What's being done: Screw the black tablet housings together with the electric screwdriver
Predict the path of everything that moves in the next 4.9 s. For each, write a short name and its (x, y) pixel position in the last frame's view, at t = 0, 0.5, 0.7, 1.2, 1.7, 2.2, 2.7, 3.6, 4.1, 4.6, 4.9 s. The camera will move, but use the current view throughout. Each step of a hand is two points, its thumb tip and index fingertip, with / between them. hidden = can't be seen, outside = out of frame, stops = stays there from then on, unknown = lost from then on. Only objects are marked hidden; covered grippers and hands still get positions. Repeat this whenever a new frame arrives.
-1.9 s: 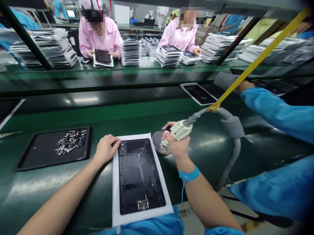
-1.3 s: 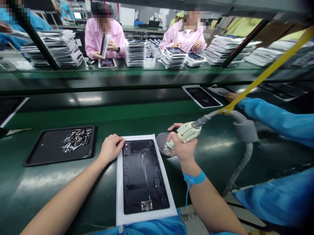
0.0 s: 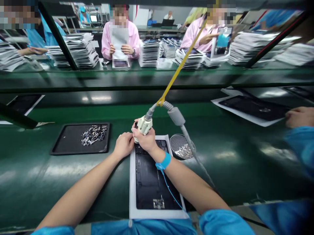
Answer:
cream electric screwdriver: (144, 126) (211, 140) (212, 140) (210, 139) (212, 142) (206, 148) (179, 150) (218, 152) (222, 148) (225, 144) (215, 143)
black tablet housing with white sheet: (155, 175) (155, 175) (155, 175) (155, 175) (155, 173) (151, 146) (149, 143) (145, 140) (140, 139) (119, 100) (113, 103)
left hand: (134, 137)/(135, 141) (134, 137)/(136, 139) (134, 137)/(135, 139) (135, 137)/(136, 140) (143, 138)/(142, 134) (146, 123)/(143, 124) (145, 119)/(143, 121) (130, 138)/(127, 141) (128, 132)/(125, 136) (111, 93)/(109, 97) (134, 117)/(133, 119)
right hand: (132, 129)/(135, 123) (187, 137)/(193, 131) (188, 137)/(192, 131) (185, 137)/(191, 131) (186, 139)/(192, 132) (177, 146)/(179, 138) (161, 153)/(162, 143) (176, 145)/(180, 140) unknown

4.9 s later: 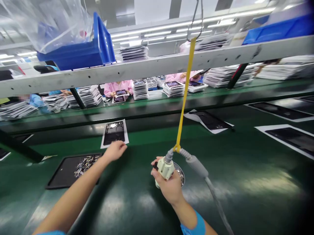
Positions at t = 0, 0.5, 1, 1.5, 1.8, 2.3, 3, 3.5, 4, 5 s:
cream electric screwdriver: (165, 168) (146, 153) stops
round perforated screw dish: (177, 175) (169, 173) (179, 182) (185, 197) (185, 194) (183, 193) (186, 196) (178, 191) stops
left hand: (125, 145)/(125, 148) (137, 165)/(138, 169) stops
right hand: (152, 170)/(155, 161) (165, 184)/(171, 162) (173, 196)/(182, 177) (181, 208)/(192, 187) (178, 205)/(186, 184) (177, 208)/(188, 191) (178, 208)/(186, 186) (175, 207)/(183, 184) (169, 218)/(165, 188) (170, 207)/(168, 183)

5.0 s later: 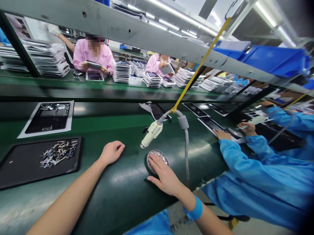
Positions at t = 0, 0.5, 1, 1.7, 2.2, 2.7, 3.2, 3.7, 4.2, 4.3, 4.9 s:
right hand: (150, 177)/(149, 159) (155, 155)/(152, 156) (160, 153)/(157, 154) (161, 157)/(158, 156) (148, 176)/(146, 162) (155, 171)/(153, 157) (154, 178)/(152, 161) (151, 171)/(148, 158) (150, 177)/(146, 162) (150, 178)/(146, 162) (152, 172)/(151, 158)

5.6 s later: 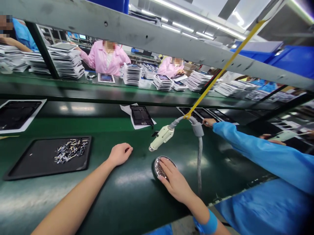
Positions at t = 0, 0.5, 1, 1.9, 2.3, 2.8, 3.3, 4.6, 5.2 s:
right hand: (159, 176)/(158, 163) (165, 179)/(163, 167) (168, 178)/(163, 169) (167, 161)/(167, 168) (167, 158)/(164, 163) (174, 158)/(167, 160) (158, 183)/(154, 167) (159, 180)/(162, 165) (164, 188)/(163, 171)

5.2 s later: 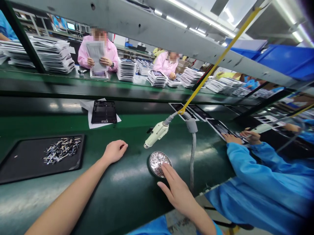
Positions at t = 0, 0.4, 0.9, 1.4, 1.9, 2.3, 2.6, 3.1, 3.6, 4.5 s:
right hand: (159, 182)/(158, 166) (156, 176)/(156, 162) (166, 160)/(167, 161) (158, 170)/(164, 157) (157, 172)/(167, 158) (154, 174)/(165, 159) (152, 176)/(163, 160) (151, 177)/(160, 160) (157, 176)/(157, 153) (152, 171)/(160, 151)

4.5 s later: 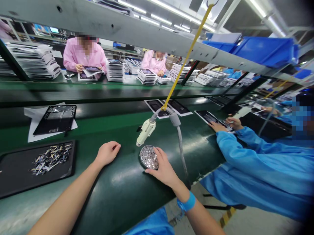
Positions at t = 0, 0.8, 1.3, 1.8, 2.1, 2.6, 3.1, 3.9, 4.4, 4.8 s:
black tablet housing with white sheet: (56, 119) (56, 119) (56, 119) (56, 119) (56, 119) (56, 119) (56, 119) (56, 119) (3, 124) outside
left hand: (119, 146)/(119, 149) (119, 145)/(120, 150) (119, 146)/(119, 149) (119, 146)/(119, 150) (119, 146)/(120, 150) (119, 146)/(120, 150) (119, 146)/(120, 150) (113, 144)/(116, 145) outside/(3, 146) outside/(5, 135)
right hand: (147, 168)/(153, 148) (145, 174)/(145, 159) (147, 159)/(145, 161) (145, 158)/(144, 161) (147, 157)/(147, 161) (145, 158)/(145, 161) (147, 157)/(147, 162) (146, 165)/(152, 147) unknown

